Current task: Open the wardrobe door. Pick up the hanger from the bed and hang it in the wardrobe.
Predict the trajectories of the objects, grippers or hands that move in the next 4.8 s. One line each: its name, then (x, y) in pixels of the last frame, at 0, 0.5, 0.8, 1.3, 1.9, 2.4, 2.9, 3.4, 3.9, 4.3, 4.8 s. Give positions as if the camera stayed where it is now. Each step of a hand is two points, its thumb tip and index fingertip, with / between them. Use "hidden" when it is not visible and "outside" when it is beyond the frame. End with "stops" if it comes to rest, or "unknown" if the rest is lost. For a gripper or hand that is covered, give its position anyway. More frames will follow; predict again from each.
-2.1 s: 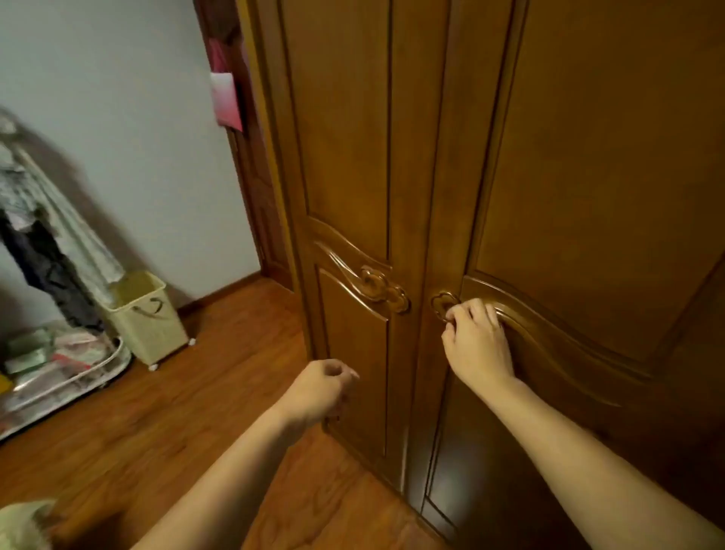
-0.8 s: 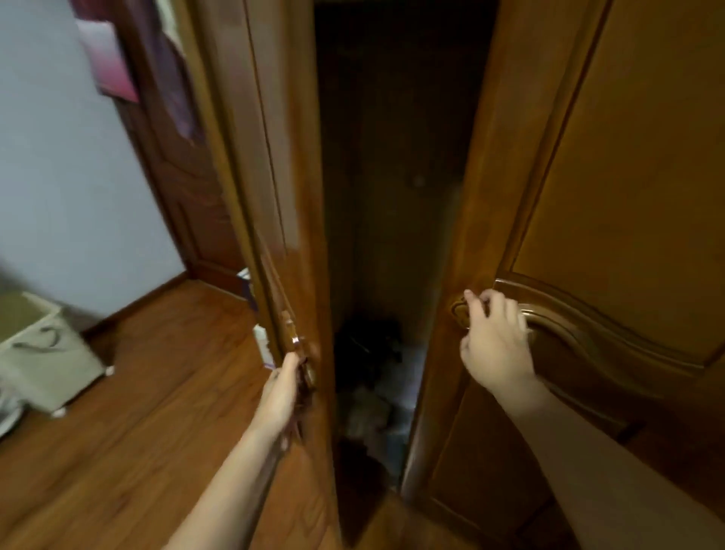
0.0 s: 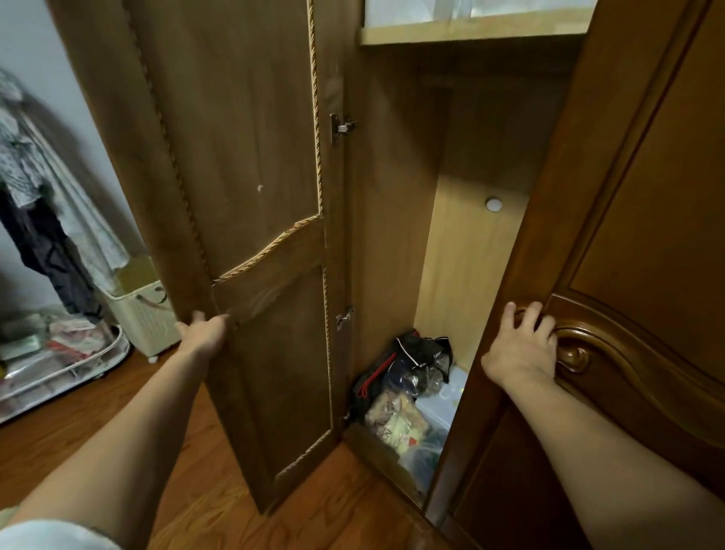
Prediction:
left hand: (229, 311)/(197, 316) (263, 319)/(239, 310) (236, 368)/(237, 359) outside unknown
right hand: (484, 349)/(516, 301) (487, 352)/(515, 300) (427, 364)/(446, 341) outside outside outside unknown

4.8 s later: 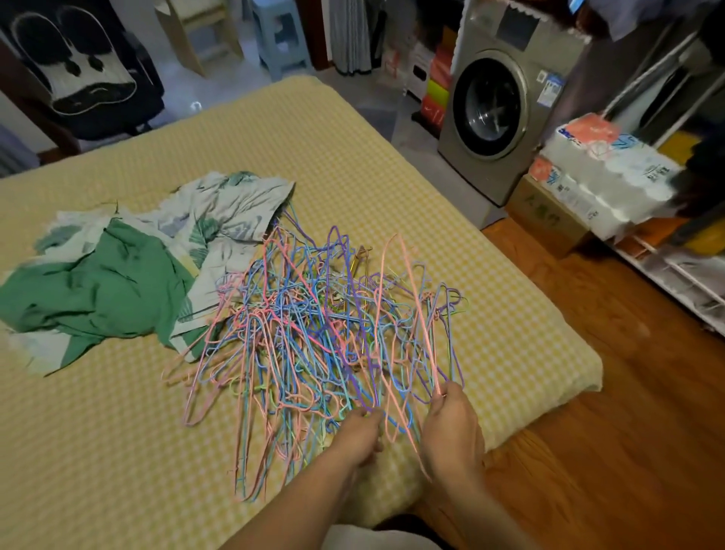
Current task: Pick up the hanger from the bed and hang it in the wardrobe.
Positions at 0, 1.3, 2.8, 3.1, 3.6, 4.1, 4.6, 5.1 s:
pink plastic hanger: (406, 340) (426, 339) (327, 298) (317, 313) (411, 316) (406, 330) (436, 336) (393, 350)
purple plastic hanger: (346, 318) (307, 305) (285, 312) (293, 325) (292, 293) (277, 317) (362, 311) (366, 345)
left hand: (381, 410)/(385, 418) (362, 327)/(372, 343) (295, 370)/(305, 377) (305, 385)/(312, 402) (290, 331)/(300, 357) (260, 396)/(272, 421) (310, 343)/(294, 367) (368, 430)/(376, 420)
right hand: (441, 393)/(438, 395) (474, 368)/(468, 373) (382, 301)/(368, 289) (398, 308)/(388, 305) (462, 332)/(459, 322) (453, 366)/(450, 357) (432, 368)/(431, 377) (381, 363)/(373, 378)

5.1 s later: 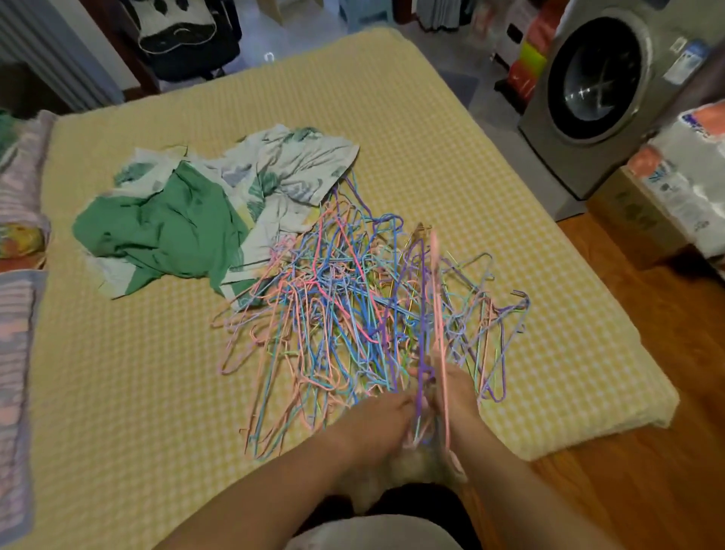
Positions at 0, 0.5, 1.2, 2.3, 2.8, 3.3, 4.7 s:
pink plastic hanger: (439, 340) (394, 324) (400, 298) (431, 315) (445, 317) (415, 325) (330, 287)
purple plastic hanger: (410, 329) (412, 335) (403, 318) (398, 342) (411, 341) (424, 342) (401, 342)
left hand: (405, 421)/(414, 411) (362, 358)/(359, 355) (346, 372)/(345, 356) unknown
right hand: (429, 354)/(418, 367) (429, 352)/(441, 366) (414, 314)/(422, 338) (403, 340)/(406, 358) (423, 351)/(412, 344) (436, 349)/(423, 348) (470, 318)/(480, 320)

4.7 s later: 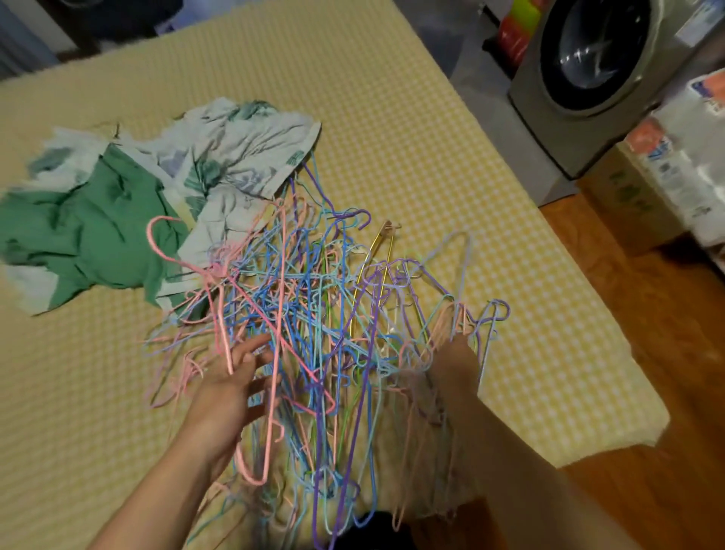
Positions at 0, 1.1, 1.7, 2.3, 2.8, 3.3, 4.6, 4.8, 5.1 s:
pink plastic hanger: (249, 335) (259, 381) (73, 341) outside hidden hidden hidden hidden hidden
purple plastic hanger: (346, 397) (277, 414) (248, 416) stops
light blue hanger: (436, 329) (372, 344) (483, 420) outside hidden hidden hidden hidden hidden
left hand: (254, 350)/(274, 336) (275, 401)/(287, 393) (173, 407)/(198, 389) outside unknown
right hand: (438, 347)/(451, 347) (408, 404)/(408, 391) (473, 443)/(449, 447) unknown

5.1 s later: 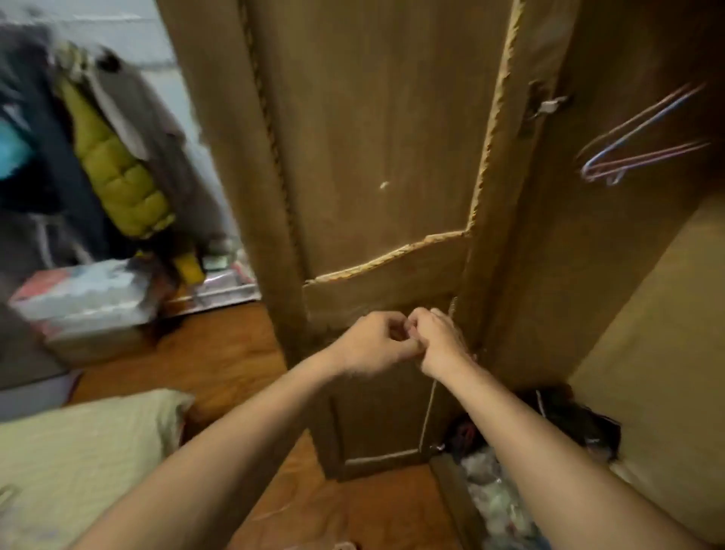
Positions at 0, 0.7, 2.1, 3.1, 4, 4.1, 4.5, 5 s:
light blue hanger: hidden outside (14, 465) outside outside outside outside outside
pink plastic hanger: hidden outside outside outside (35, 529) (46, 520) (35, 537) (6, 523)
left hand: (426, 342)/(419, 345) outside outside outside outside outside outside outside
right hand: (416, 348)/(411, 329) outside (18, 517)/(20, 524) outside outside outside outside outside

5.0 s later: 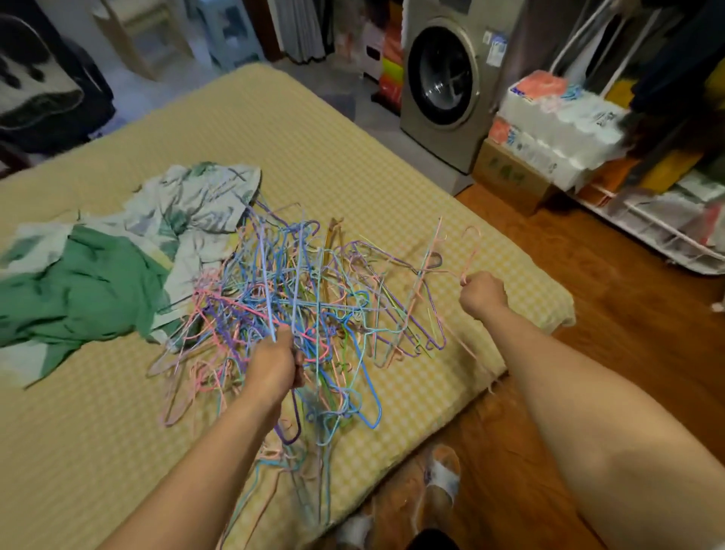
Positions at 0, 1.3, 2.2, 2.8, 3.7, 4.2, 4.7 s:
light blue hanger: (281, 272) (313, 252) (339, 254) (370, 251) (396, 236) (394, 242) (410, 230)
pink plastic hanger: (459, 306) (468, 304) (472, 300) (481, 309) (488, 298) (494, 279) (533, 305)
tangled pink and teal hangers: (410, 295) (413, 284) (420, 282) (420, 280) (441, 289) (444, 297) (422, 269)
left hand: (285, 325)/(297, 352) (318, 311)/(330, 329) (339, 306)/(355, 316) (383, 315)/(396, 330) (406, 301)/(399, 290) (417, 304)/(416, 293) (402, 292)/(396, 280)
right hand: (471, 293)/(463, 286) (485, 317)/(477, 316) (487, 300)/(481, 288) (490, 306)/(485, 302) (502, 298)/(494, 304) (511, 272)/(504, 277) (552, 297)/(549, 311)

